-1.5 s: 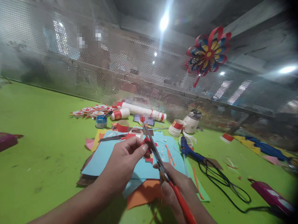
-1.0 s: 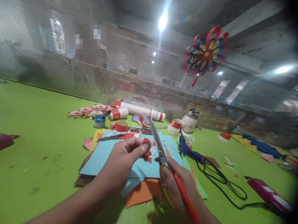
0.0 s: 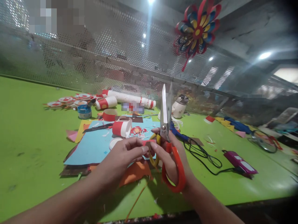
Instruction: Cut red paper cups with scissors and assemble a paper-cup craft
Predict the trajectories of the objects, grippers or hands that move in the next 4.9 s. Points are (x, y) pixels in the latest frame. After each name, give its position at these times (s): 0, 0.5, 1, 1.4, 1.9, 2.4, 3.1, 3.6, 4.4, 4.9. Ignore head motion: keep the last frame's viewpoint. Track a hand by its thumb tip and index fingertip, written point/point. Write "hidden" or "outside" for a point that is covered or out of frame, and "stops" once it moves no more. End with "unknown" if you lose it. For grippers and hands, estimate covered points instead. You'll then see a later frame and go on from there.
large scissors with red and yellow handles: (166, 134) (164, 138) (150, 147) (148, 149) (148, 150) (148, 150) (147, 151) (159, 138) (167, 139) (163, 142)
small red paper cutout: (149, 144) (146, 143) (128, 124) (129, 125) (128, 126) (129, 127) (128, 126) (140, 143) (149, 144) (147, 145)
left hand: (151, 147)/(151, 150) (151, 145)/(147, 151) (131, 124)/(129, 132) (131, 125)/(130, 131) (132, 127)/(130, 133) (132, 127)/(128, 134) (133, 127)/(131, 134) (145, 147)/(140, 153) (151, 153)/(150, 155) (152, 149)/(147, 155)
right hand: (153, 142)/(153, 133) (150, 144)/(151, 134) (146, 158)/(141, 153) (145, 164)/(139, 158) (143, 166)/(139, 157) (145, 164)/(139, 160) (144, 163)/(141, 161) (152, 144)/(147, 138) (154, 147)/(153, 137) (151, 149)/(150, 139)

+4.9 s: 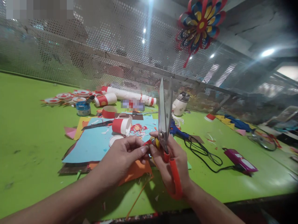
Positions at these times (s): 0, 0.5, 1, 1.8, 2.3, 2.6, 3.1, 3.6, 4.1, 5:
large scissors with red and yellow handles: (164, 141) (156, 145) (152, 148) (151, 149) stops
small red paper cutout: (148, 144) (135, 128) (134, 127) stops
left hand: (153, 147)/(148, 154) (138, 130)/(134, 138) (138, 130)/(135, 133) stops
right hand: (152, 147)/(151, 138) (158, 154)/(148, 151) (153, 163)/(143, 153) (149, 165)/(142, 156) (147, 165)/(142, 153) (147, 165)/(142, 155) (146, 165)/(141, 154) (146, 161)/(140, 153) (148, 162)/(141, 151) (149, 162)/(140, 154)

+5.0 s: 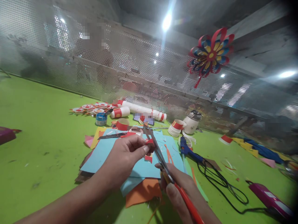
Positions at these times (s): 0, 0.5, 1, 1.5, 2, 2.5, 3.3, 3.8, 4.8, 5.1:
large scissors with red and yellow handles: (165, 171) (165, 172) (165, 171) (165, 171) (166, 171) (174, 159) (179, 161) (186, 162) (166, 167) (166, 169)
small red paper cutout: (149, 144) (149, 144) (150, 144) (150, 144) (149, 144) (149, 146) (162, 169) (165, 164) (149, 141) (150, 143)
left hand: (153, 146)/(149, 151) (152, 146)/(149, 151) (153, 147)/(147, 152) (152, 145)/(149, 151) (154, 146)/(148, 153) (155, 152)/(152, 157) (156, 177)/(164, 177) (169, 168)/(164, 176) (150, 142)/(147, 148) (151, 146)/(146, 152)
right hand: (166, 184)/(154, 172) (165, 181)/(154, 172) (167, 182)/(155, 172) (165, 182)/(155, 173) (165, 182)/(156, 175) (167, 163)/(163, 161) (166, 169)/(165, 155) (171, 170)/(173, 156) (167, 182)/(155, 171) (166, 187)/(156, 175)

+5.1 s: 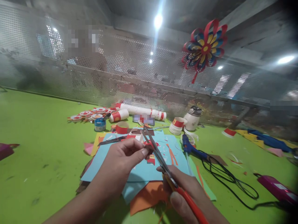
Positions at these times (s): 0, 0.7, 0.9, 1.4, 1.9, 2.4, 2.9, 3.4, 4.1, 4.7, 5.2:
large scissors with red and yellow handles: (168, 172) (167, 174) (167, 174) (167, 174) (167, 174) (167, 174) (166, 174) (166, 174) (166, 175) (176, 161) (180, 162)
small red paper cutout: (149, 146) (150, 149) (149, 149) (149, 148) (149, 149) (149, 148) (149, 149) (148, 149) (149, 149) (160, 173) (164, 175)
left hand: (150, 149)/(145, 156) (153, 150)/(146, 158) (152, 150)/(147, 157) (152, 150)/(147, 156) (153, 151)/(146, 159) (153, 151)/(145, 158) (153, 152)/(145, 159) (153, 152)/(144, 160) (152, 151)/(146, 159) (163, 177)/(159, 181) (168, 180)/(166, 183)
right hand: (168, 193)/(158, 179) (168, 192)/(157, 177) (166, 194)/(157, 180) (165, 193)/(155, 175) (166, 192)/(155, 175) (163, 190)/(156, 176) (163, 187)/(153, 170) (163, 188)/(154, 173) (162, 185)/(155, 179) (166, 171)/(162, 161) (166, 176)/(164, 160)

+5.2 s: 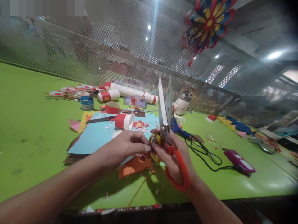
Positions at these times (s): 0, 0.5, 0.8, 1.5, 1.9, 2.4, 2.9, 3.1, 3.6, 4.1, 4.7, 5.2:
large scissors with red and yellow handles: (166, 135) (171, 137) (168, 139) (158, 146) (157, 146) (157, 146) (157, 146) (157, 146) (156, 147) (156, 147) (160, 139) (148, 141)
small red paper cutout: (150, 146) (152, 142) (147, 133) (140, 125) (140, 124) (140, 125) stops
left hand: (154, 150)/(152, 152) (156, 143)/(153, 153) (149, 134)/(145, 143) (143, 125)/(137, 134) (143, 126)/(136, 134) (141, 127)/(137, 133) (142, 126)/(137, 133) (143, 127)/(138, 133) (143, 127)/(140, 134) (143, 127)/(139, 134) (142, 126)/(135, 135) (145, 125)/(140, 133)
right hand: (152, 146)/(152, 134) (156, 142)/(158, 132) (159, 143)/(153, 134) (160, 163)/(146, 146) (156, 162)/(147, 151) (154, 161)/(147, 151) (153, 161)/(146, 147) (153, 160)/(146, 148) (151, 160)/(146, 148) (151, 158)/(147, 152) (156, 144)/(151, 144) (145, 146)/(146, 141)

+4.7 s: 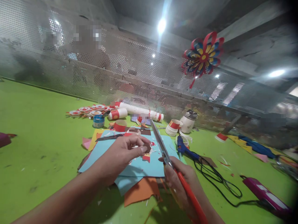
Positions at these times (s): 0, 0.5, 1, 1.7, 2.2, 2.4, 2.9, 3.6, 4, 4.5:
large scissors with red and yellow handles: (167, 161) (154, 162) (154, 153) (153, 159) stops
small red paper cutout: (148, 148) (149, 148) (143, 142) (149, 146) (153, 149) (153, 152) (156, 149) (156, 151) (158, 148) (155, 150)
small dark brown paper cutout: hidden hidden hidden hidden hidden hidden (144, 142) (148, 154) (148, 165) (147, 162)
left hand: (150, 147)/(143, 156) (152, 146)/(148, 154) (149, 145)/(145, 150) (152, 150)/(150, 154) (152, 149)/(154, 155) (157, 155)/(151, 160) (146, 141)/(142, 149) (153, 153)/(147, 157) (151, 166)/(144, 166) (147, 162)/(148, 165)
right hand: (163, 166)/(158, 165) (151, 167)/(153, 161) (157, 160)/(156, 155) (151, 149)/(149, 153) (155, 149)/(155, 154) (153, 151)/(154, 157) (158, 147)/(157, 153) (157, 151)/(159, 157) (159, 149)/(161, 154) (157, 152)/(160, 156)

